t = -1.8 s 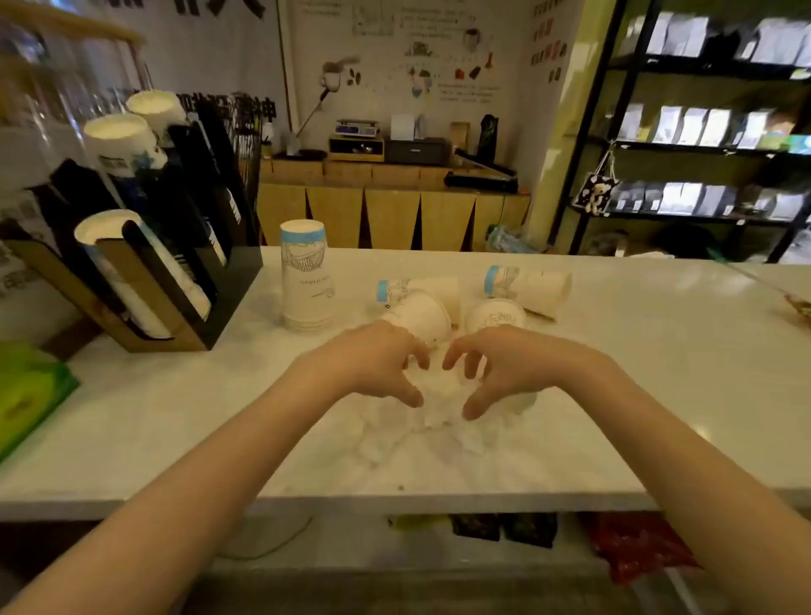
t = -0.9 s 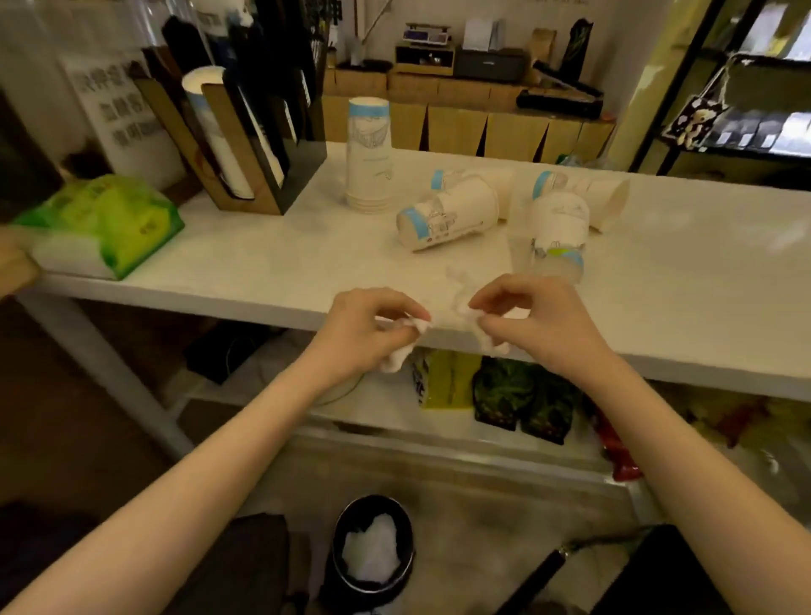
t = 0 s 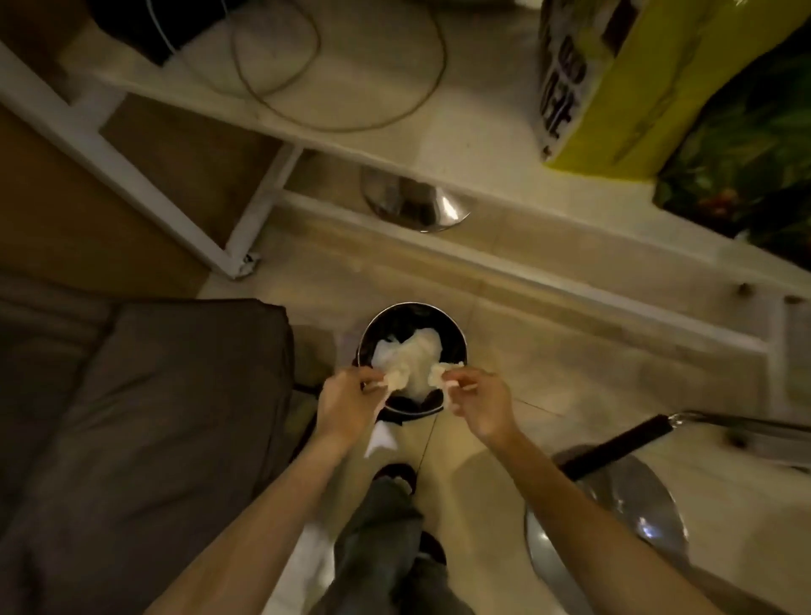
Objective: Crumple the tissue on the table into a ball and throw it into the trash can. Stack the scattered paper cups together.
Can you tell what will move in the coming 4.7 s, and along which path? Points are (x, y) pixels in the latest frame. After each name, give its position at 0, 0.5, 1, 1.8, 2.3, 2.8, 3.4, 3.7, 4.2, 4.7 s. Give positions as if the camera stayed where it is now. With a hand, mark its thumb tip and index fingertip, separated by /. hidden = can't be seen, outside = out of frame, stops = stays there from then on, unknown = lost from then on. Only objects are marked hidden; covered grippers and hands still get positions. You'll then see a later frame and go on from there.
left hand: (383, 388)/(383, 377) (396, 392)/(392, 372) (448, 364)/(439, 291) unknown
right hand: (451, 393)/(439, 383) (432, 401)/(444, 367) (477, 379)/(496, 311) unknown

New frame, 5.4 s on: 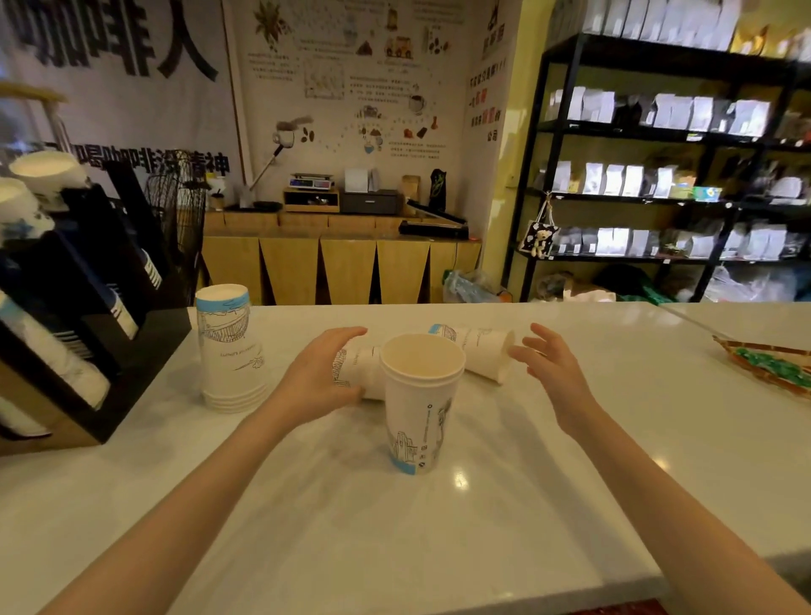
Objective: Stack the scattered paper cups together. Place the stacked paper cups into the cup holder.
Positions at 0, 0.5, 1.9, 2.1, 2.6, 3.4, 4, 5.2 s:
white paper cup with blue base: (419, 412) (419, 412) (419, 412) (419, 412) (420, 418) (408, 385) (334, 277) (222, 312)
white paper cup with blue base: (361, 372) (362, 371) (428, 321) (432, 333) (427, 361) hidden hidden hidden
white paper cup with blue base: (475, 350) (475, 345) (521, 190) (496, 228) (434, 321) hidden hidden hidden
left hand: (366, 391)/(365, 327) (383, 395)/(375, 338) (435, 352)/(416, 296) (436, 365)/(420, 308) (434, 381)/(416, 312) (417, 354)/(406, 302) (283, 246)/(280, 229) (246, 353)/(203, 339)
right hand: (506, 345)/(528, 324) (473, 365)/(509, 322) (571, 175)/(551, 159) (522, 183)/(503, 160) (410, 331)/(397, 275) (405, 436)/(397, 359) (360, 302)/(364, 280) (195, 276)/(213, 227)

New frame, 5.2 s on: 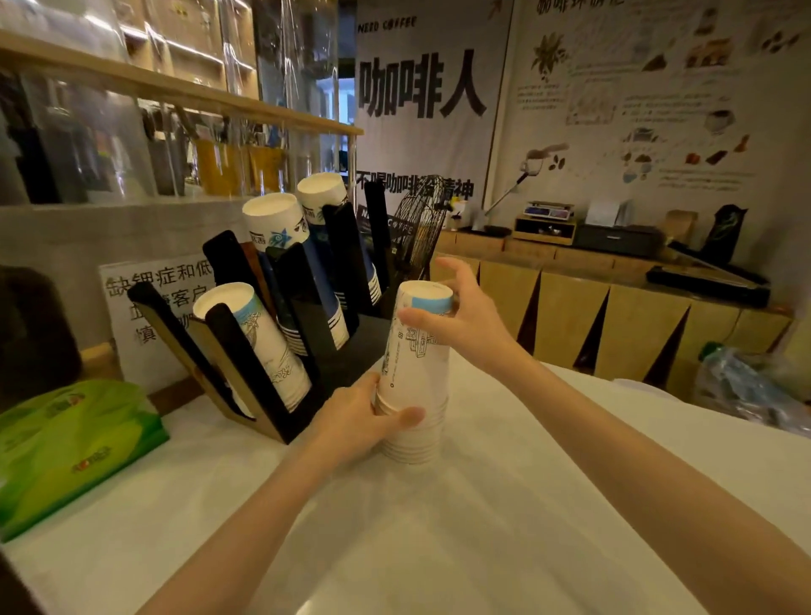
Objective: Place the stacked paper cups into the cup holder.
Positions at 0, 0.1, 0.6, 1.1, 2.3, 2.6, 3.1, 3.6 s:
white paper cup with blue base: (418, 349) (415, 355) (414, 356) (418, 357) (108, 55) (128, 147) (183, 223) (192, 291)
stack of white paper cups: (412, 444) (412, 444) (412, 444) (401, 421) outside outside outside outside
left hand: (427, 409)/(393, 371) (422, 416)/(391, 379) (419, 421)/(391, 364) (435, 445)/(395, 354) (151, 186)/(173, 116) (154, 258)/(174, 170) (195, 317)/(214, 236) (207, 309)/(220, 250)
right hand: (399, 309)/(433, 256) (396, 320)/(427, 266) (403, 354)/(420, 306) (418, 400)/(428, 362) (164, 148)/(217, 135) (141, 217)/(191, 188) (192, 262)/(236, 244) (272, 304)/(287, 322)

